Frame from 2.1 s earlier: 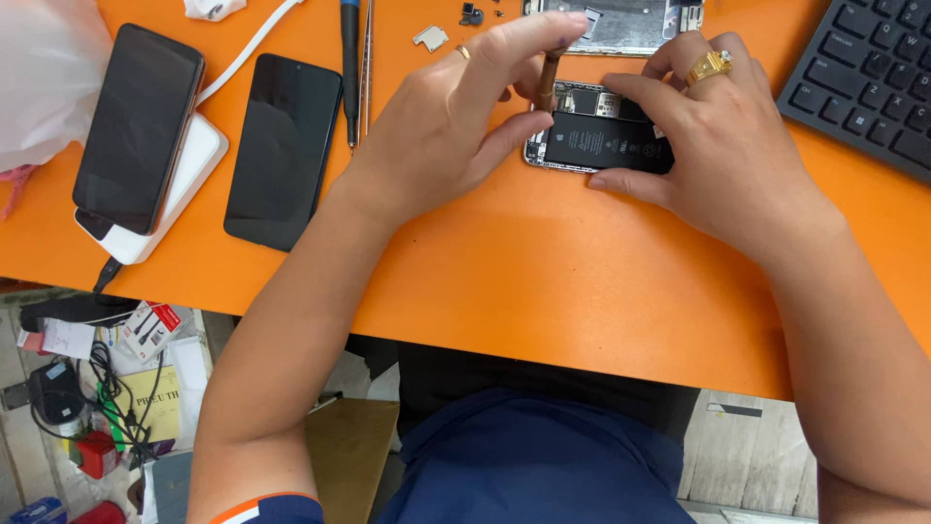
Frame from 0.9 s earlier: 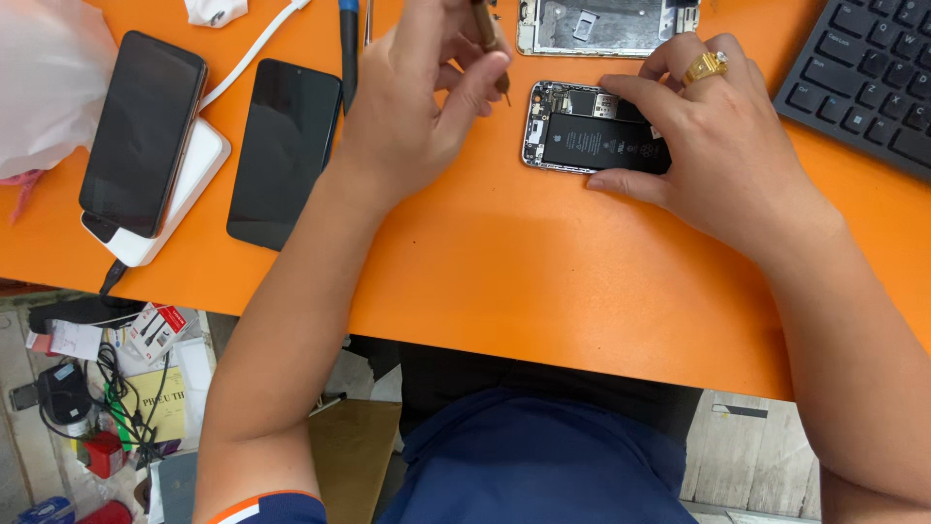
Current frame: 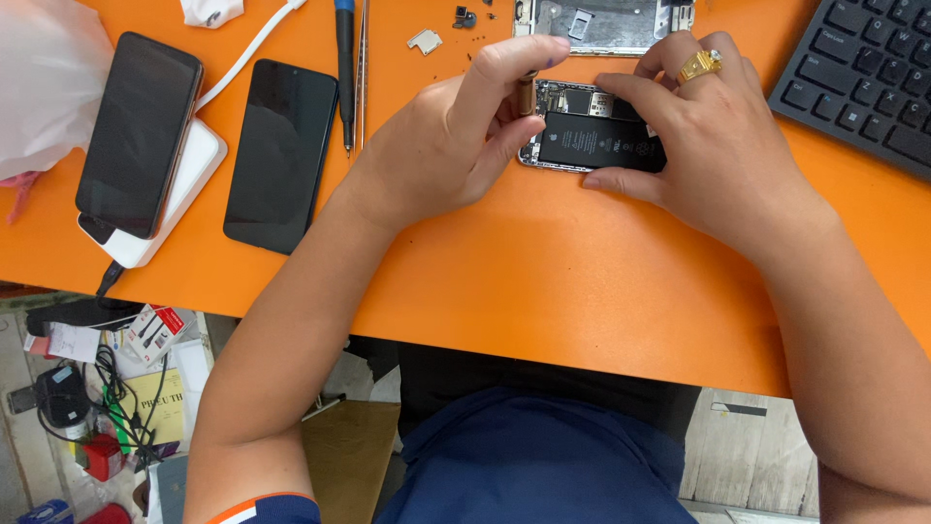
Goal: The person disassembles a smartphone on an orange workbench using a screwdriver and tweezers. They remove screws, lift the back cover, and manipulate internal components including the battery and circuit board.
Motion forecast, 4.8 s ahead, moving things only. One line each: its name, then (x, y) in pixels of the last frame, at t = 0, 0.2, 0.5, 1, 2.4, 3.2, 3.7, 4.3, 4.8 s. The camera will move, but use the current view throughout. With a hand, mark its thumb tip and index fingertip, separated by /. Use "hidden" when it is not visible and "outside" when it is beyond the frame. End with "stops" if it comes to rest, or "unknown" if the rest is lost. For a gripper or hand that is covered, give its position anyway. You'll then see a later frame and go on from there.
brass-colored precision screwdriver: (527, 95) (535, 121) (530, 109) hidden (503, 216) hidden hidden (380, 48) (362, 57)
opened smartphone body with battery: (608, 128) (609, 132) (606, 130) (607, 143) (581, 192) (592, 194) (585, 197) (587, 185) (586, 178)
left hand: (529, 124)/(553, 56) (536, 121)/(582, 86) (539, 119)/(565, 74) (535, 129)/(558, 86) (499, 218)/(516, 211) (524, 195)/(540, 191) (518, 187)/(539, 175) (407, 60)/(397, 46) (401, 73)/(390, 54)
right hand: (585, 183)/(603, 82) (584, 183)/(601, 78) (583, 184)/(603, 78) (584, 196)/(598, 91) (559, 220)/(578, 138) (563, 229)/(584, 146) (557, 230)/(581, 145) (564, 224)/(583, 135) (564, 219)/(582, 131)

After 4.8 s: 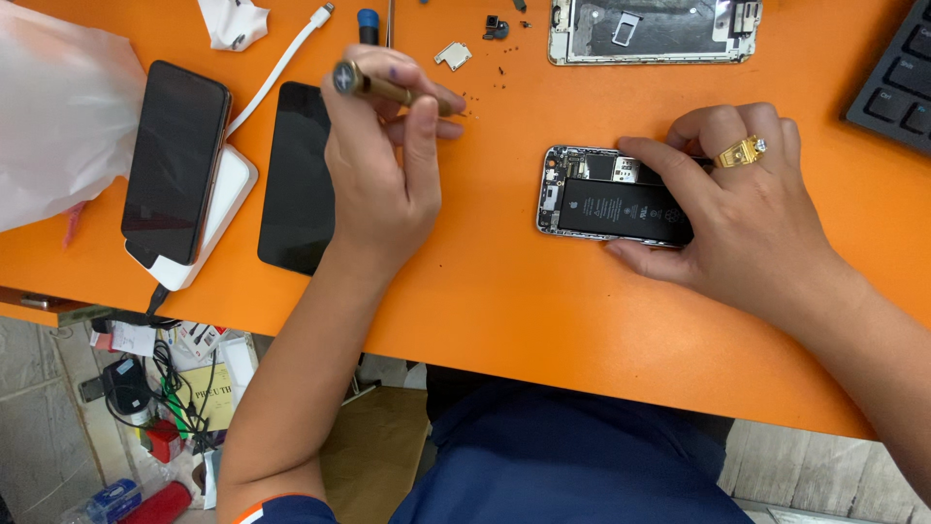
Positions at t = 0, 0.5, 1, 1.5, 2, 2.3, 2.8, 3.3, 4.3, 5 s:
brass-colored precision screwdriver: (390, 92) hidden hidden hidden hidden hidden hidden (442, 156) (388, 91) (471, 169)
opened smartphone body with battery: (633, 196) (628, 220) stops
left hand: (431, 108)/(419, 85) (532, 263)/(524, 241) (555, 259)/(567, 260) (547, 244)/(565, 249) (557, 251)/(568, 258) (558, 252)/(569, 252) (554, 246)/(570, 247) (471, 165)/(445, 111) (412, 96)/(401, 84) (493, 187)/(469, 127)
right hand: (607, 239)/(629, 145) (599, 256)/(618, 165) (598, 253)/(616, 165) (596, 250)/(617, 164) (595, 251)/(618, 164) (595, 253)/(615, 164) (594, 251)/(617, 165) (600, 256)/(619, 166) stops

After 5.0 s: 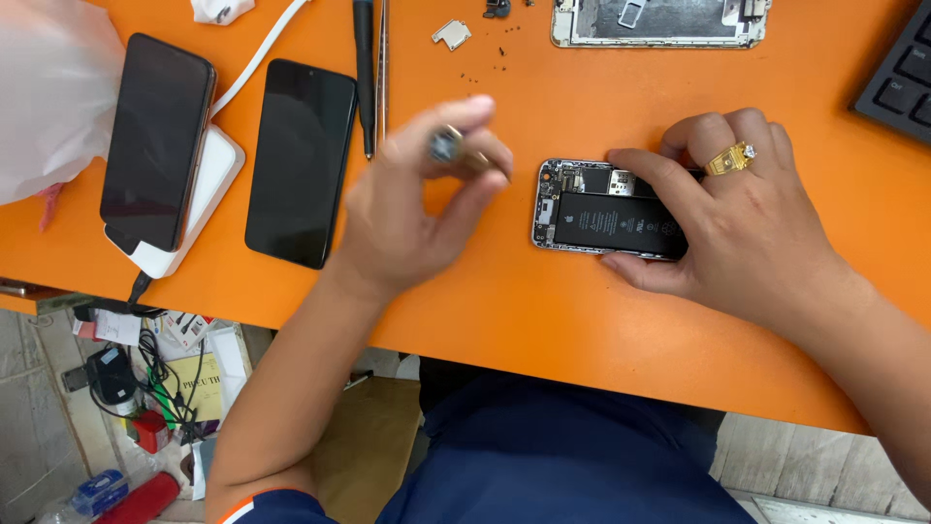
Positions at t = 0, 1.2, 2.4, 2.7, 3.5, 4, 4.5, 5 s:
brass-colored precision screwdriver: (468, 156) hidden (519, 207) (415, 97) (456, 143) (399, 70) (511, 197) hidden
left hand: (491, 175)/(467, 111) (584, 232)/(617, 240) (533, 208)/(514, 147) (460, 122)/(426, 92) (488, 160)/(464, 131) (422, 76)/(405, 60) (524, 214)/(512, 156) (559, 237)/(560, 210)

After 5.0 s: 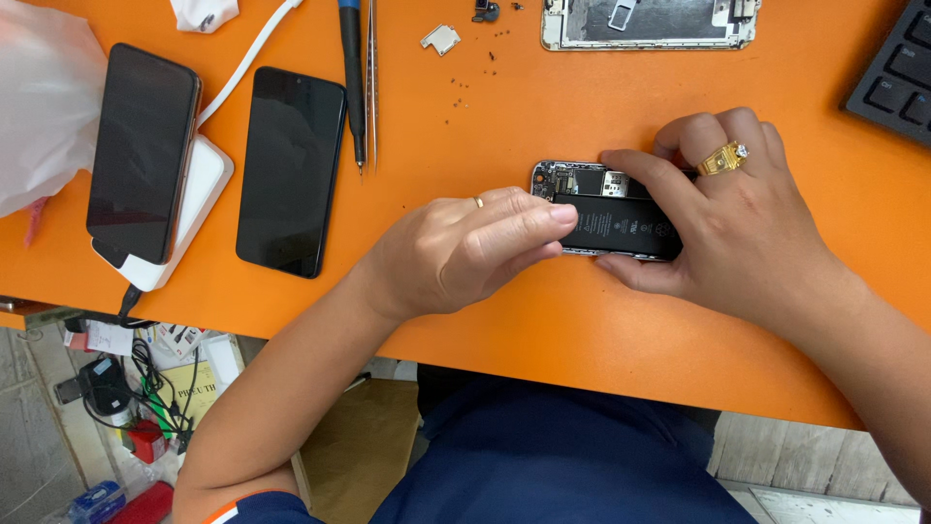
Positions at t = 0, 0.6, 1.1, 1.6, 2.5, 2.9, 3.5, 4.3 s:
brass-colored precision screwdriver: hidden hidden hidden hidden (379, 62) (316, 60) (337, 66) (331, 66)
opened smartphone body with battery: (623, 213) (622, 212) (623, 212) (621, 212) (623, 209) (620, 213) (622, 235) (618, 225)
left hand: (555, 241)/(556, 215) (558, 247)/(588, 245) (565, 233)/(598, 238) (558, 233)/(598, 233) (411, 84)/(395, 66) (362, 73)/(342, 56) stops
right hand: (592, 251)/(612, 154) (592, 247)/(614, 157) (588, 246)/(614, 155) (591, 245)/(613, 156) (596, 248)/(617, 154) (584, 253)/(616, 158) (566, 186)/(566, 204) (532, 205)/(567, 218)

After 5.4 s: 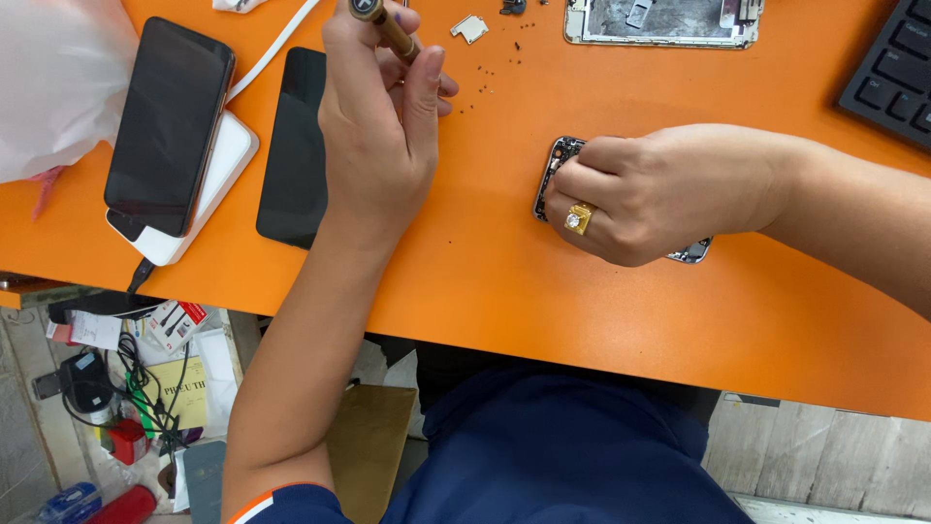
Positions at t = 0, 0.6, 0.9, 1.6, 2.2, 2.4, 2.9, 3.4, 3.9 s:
brass-colored precision screwdriver: (394, 35) (394, 35) (384, 31) (377, 27) (371, 29) (382, 38) (433, 56) stops
opened smartphone body with battery: (630, 202) (630, 204) (631, 213) (631, 213) (631, 213) (631, 196) (648, 189) stops
left hand: (428, 55)/(409, 26) (429, 54)/(407, 21) (418, 46)/(401, 19) (414, 44)/(394, 17) (412, 39)/(391, 25) (422, 54)/(404, 30) (465, 78)/(448, 45) (472, 80)/(455, 49) (472, 80)/(455, 50)
right hand: (572, 198)/(602, 206) (551, 193)/(588, 196) (520, 126)/(547, 150) (486, 110)/(514, 129) (515, 100)/(515, 123) (540, 197)/(567, 139) (571, 229)/(591, 195) (572, 223)/(591, 206) (572, 231)/(587, 212)

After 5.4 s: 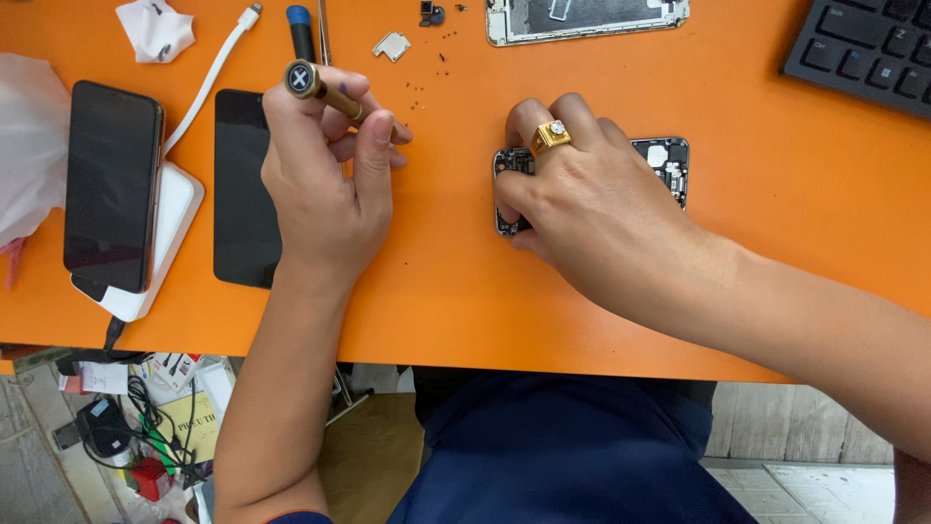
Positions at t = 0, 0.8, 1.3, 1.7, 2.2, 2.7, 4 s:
left hand: (375, 111)/(355, 89) (377, 114)/(357, 91) (380, 117)/(360, 91) (384, 118)/(366, 93) (385, 118)/(366, 91) (392, 121)/(373, 97) (391, 119)/(357, 98)
right hand: (525, 229)/(533, 218) (511, 227)/(530, 216) (520, 228)/(536, 215) (521, 226)/(537, 219) (523, 236)/(524, 206) (526, 231)/(526, 216) (550, 197)/(557, 201)

